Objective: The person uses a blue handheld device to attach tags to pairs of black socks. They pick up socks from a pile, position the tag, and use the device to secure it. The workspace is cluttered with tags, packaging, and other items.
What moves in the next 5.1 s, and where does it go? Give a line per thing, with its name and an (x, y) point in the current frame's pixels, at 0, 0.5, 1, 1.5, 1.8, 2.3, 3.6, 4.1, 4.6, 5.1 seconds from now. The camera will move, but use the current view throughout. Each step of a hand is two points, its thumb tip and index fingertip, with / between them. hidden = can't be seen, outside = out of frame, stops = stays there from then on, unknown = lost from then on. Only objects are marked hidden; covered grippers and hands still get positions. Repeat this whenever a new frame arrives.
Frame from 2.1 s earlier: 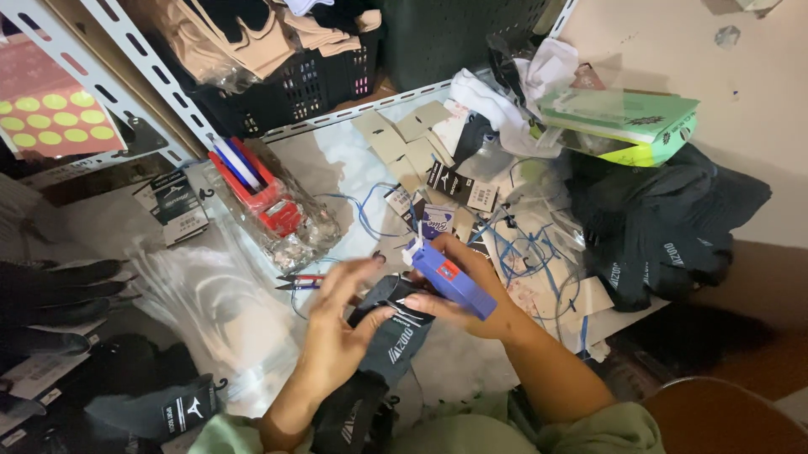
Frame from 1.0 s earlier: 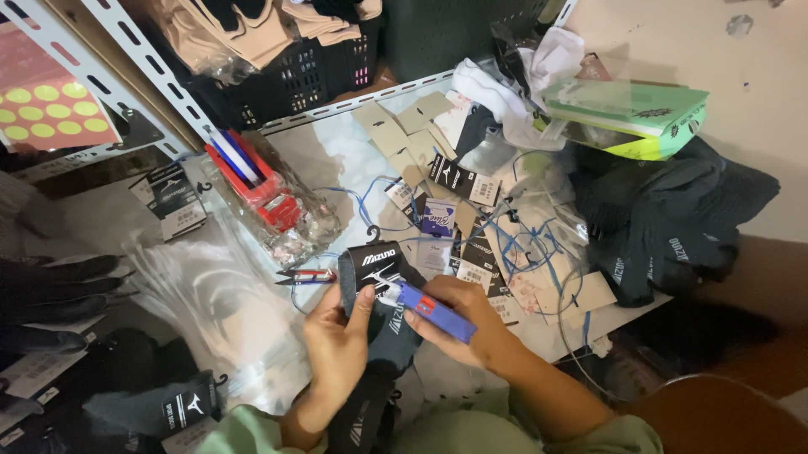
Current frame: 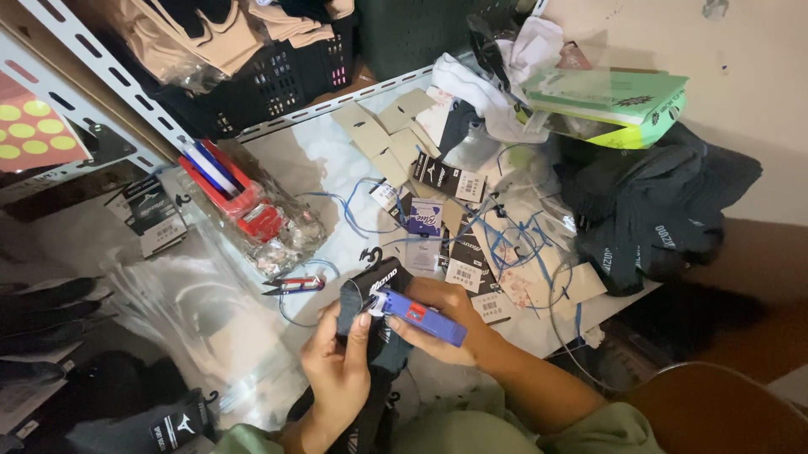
blue tagging gun: (423, 318) (421, 309) (428, 302) (491, 192) (436, 186) (451, 165) (463, 278) (421, 309) (414, 307) (415, 300)
bundle of black socks: (371, 359) (379, 356) (386, 359) (361, 355) (367, 359) (369, 343) (371, 373) (366, 357) (375, 358) (386, 357)
black Mizuno tag: (448, 178) (448, 178) (448, 178) (448, 178) (423, 167) (435, 176) (401, 306) (358, 261) (370, 266) (361, 269)
left hand: (361, 319)/(353, 297) (373, 309)/(379, 284) (377, 312)/(382, 285) (312, 302)/(360, 306) (373, 304)/(358, 301) (378, 308)/(361, 272) (384, 302)/(380, 301) (346, 281)/(343, 282) (367, 319)/(345, 282) (371, 306)/(372, 281)
right hand: (392, 319)/(408, 320) (397, 315)/(410, 323) (405, 303)/(416, 331) (463, 203)/(469, 207) (443, 198)/(449, 173) (449, 177)/(449, 166) (415, 277)/(430, 266) (394, 316)/(409, 308) (386, 316)/(403, 310) (395, 302)/(398, 327)

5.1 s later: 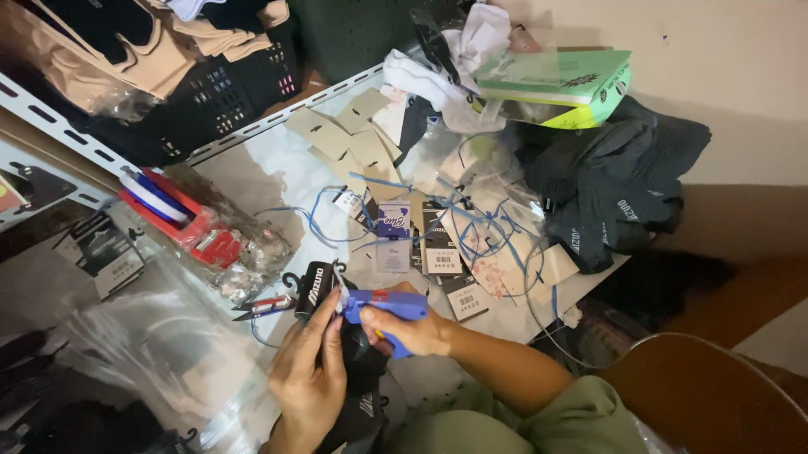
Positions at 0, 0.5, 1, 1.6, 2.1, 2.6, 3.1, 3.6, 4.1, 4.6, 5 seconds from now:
blue tagging gun: (384, 308) (412, 278) (389, 161) (420, 185) (426, 184) (403, 300) (403, 273) (416, 274) (420, 276) (379, 299) (372, 311)
bundle of black socks: (356, 372) (352, 374) (342, 362) (344, 352) (334, 354) (338, 384) (339, 369) (345, 359) (338, 357) (348, 364) (338, 373)
black Mizuno tag: (316, 288) (332, 304) hidden hidden hidden hidden hidden hidden hidden hidden hidden
black Mizuno tag: hidden hidden hidden (389, 207) (392, 195) (357, 292) (357, 296) (354, 280) (330, 275) (332, 269) (305, 278)
left hand: (336, 321)/(333, 296) (325, 323)/(289, 283) (346, 308)/(327, 323) (334, 299)/(322, 298) (340, 300)/(314, 249) (352, 298)/(341, 272) (351, 306)/(331, 281) (334, 298)/(332, 292) (317, 294)/(315, 309) (320, 300)/(321, 285) (331, 313)/(321, 289)
right hand: (363, 313)/(370, 337) (405, 296)/(420, 294) (387, 173)/(395, 167) (406, 204)/(413, 182) (416, 178)/(408, 173) (364, 301)/(356, 278) (364, 307)/(375, 263) (375, 270)/(381, 252) (376, 282)/(378, 277) (352, 307)/(372, 305) (341, 330)/(355, 314)

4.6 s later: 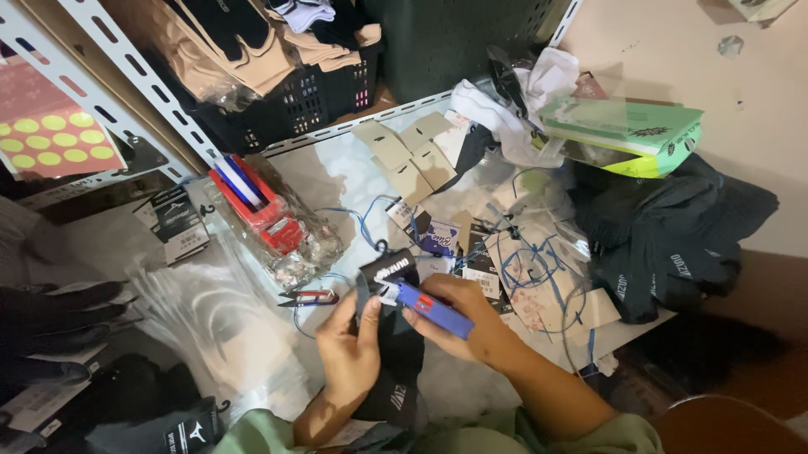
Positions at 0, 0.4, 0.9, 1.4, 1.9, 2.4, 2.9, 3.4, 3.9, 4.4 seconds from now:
blue tagging gun: (432, 308) (425, 319) (429, 309) (471, 176) (428, 182) (426, 229) (409, 255) (445, 225) (464, 286) (457, 275)
bundle of black socks: (391, 366) (390, 370) (395, 373) (368, 369) (372, 353) (384, 355) (381, 350) (369, 362) (385, 379) (385, 373)
black Mizuno tag: (389, 272) (372, 275) (380, 276) hidden hidden hidden hidden hidden hidden hidden
black Mizuno tag: hidden hidden hidden hidden hidden hidden hidden (416, 223) (408, 280) (405, 291)
left hand: (374, 300)/(376, 286) (389, 313)/(385, 288) (385, 312)/(388, 282) (329, 282)/(365, 309) (378, 317)/(385, 288) (387, 327)/(385, 280) (375, 295)/(358, 281) (366, 322)/(367, 255) (402, 282)/(401, 266) (395, 295)/(390, 270)
right hand: (406, 311)/(424, 312) (395, 330)/(407, 319) (416, 301)/(413, 326) (445, 193)/(457, 197) (420, 197)/(429, 182) (423, 244)/(432, 232) (414, 259)/(410, 243) (433, 223)/(427, 211) (410, 306)/(421, 265) (415, 305)/(437, 258)

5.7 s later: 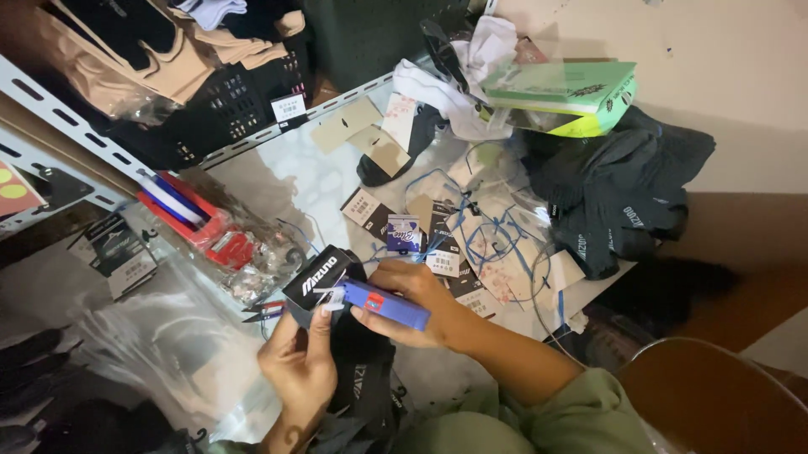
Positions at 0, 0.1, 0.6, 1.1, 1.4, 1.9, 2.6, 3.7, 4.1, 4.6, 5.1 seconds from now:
blue tagging gun: (383, 304) (379, 312) (375, 325) (377, 308) (374, 311) (379, 310) (391, 304) (468, 223) (469, 226) (489, 236) (489, 236)
bundle of black socks: (356, 376) (355, 375) (349, 380) (358, 380) (357, 381) (360, 384) (357, 401) (344, 418) outside outside outside
black Mizuno tag: (319, 280) (309, 281) (304, 286) (320, 277) (315, 276) (325, 282) (313, 284) hidden hidden hidden hidden
left hand: (320, 308)/(321, 304) (313, 307)/(313, 313) (303, 308)/(294, 293) (314, 308)/(310, 290) (309, 309)/(309, 295) (317, 314)/(320, 304) (336, 318)/(341, 293) (320, 423)/(310, 375) outside/(36, 449) unknown
right hand: (353, 311)/(375, 306) (353, 317)/(367, 304) (350, 326)/(365, 311) (346, 313)/(362, 307) (344, 312)/(357, 303) (347, 315)/(369, 313) (367, 310)/(377, 320) (469, 242)/(483, 216) (470, 241)/(488, 217) (268, 285)/(253, 274) (154, 256)/(164, 246)

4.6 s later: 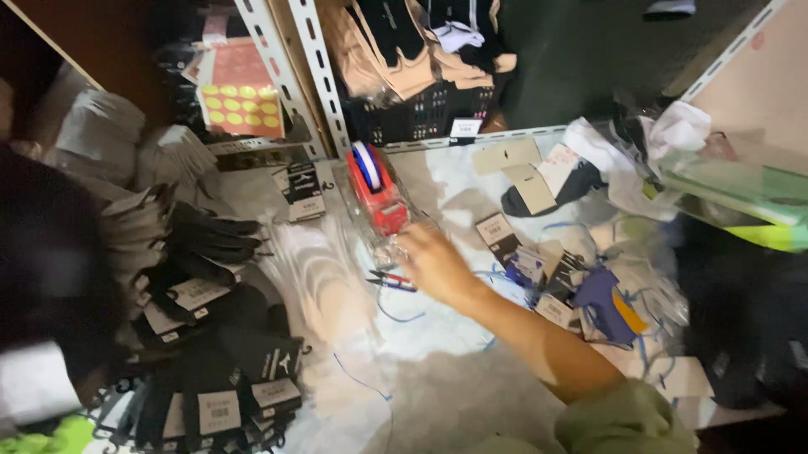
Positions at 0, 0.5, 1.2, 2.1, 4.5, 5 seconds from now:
bundle of black socks: (139, 298) (37, 249) hidden hidden hidden hidden
bundle of black socks: (713, 277) (713, 277) (713, 277) (713, 277) (713, 277) outside
stack of Mizuno tags: (300, 190) (300, 190) (295, 184) (253, 154) (506, 225) (506, 225)
right hand: (401, 255)/(396, 242) (317, 203)/(325, 199) (312, 192)/(314, 192) (303, 199)/(306, 187) (676, 306)/(696, 298) outside

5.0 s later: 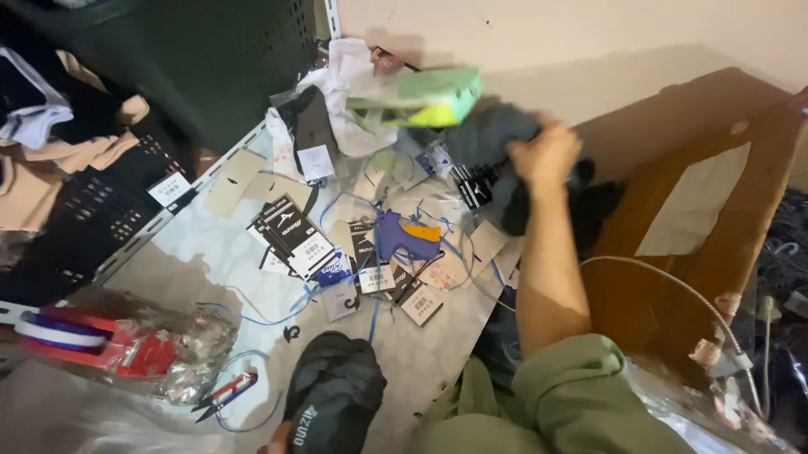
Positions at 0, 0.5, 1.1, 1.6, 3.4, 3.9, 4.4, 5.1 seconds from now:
blue tagging gun: (404, 237) (404, 237) (404, 237) (446, 187) (243, 164) (206, 181) (243, 175) (340, 265)
bundle of black socks: hidden (337, 405) (327, 411) (298, 429) hidden hidden hidden outside
bundle of black socks: (524, 164) (560, 89) (515, 154) stops
black Mizuno tag: (172, 190) (172, 190) (172, 190) (172, 190) (172, 190) (164, 201) (199, 208) (320, 278)
right hand: (520, 145)/(526, 121) (545, 100)/(561, 35) (410, 210)/(398, 200) (436, 210)/(433, 191) (223, 188)/(233, 182) (180, 200)/(174, 186) (219, 197)/(207, 169) (351, 271)/(335, 251)

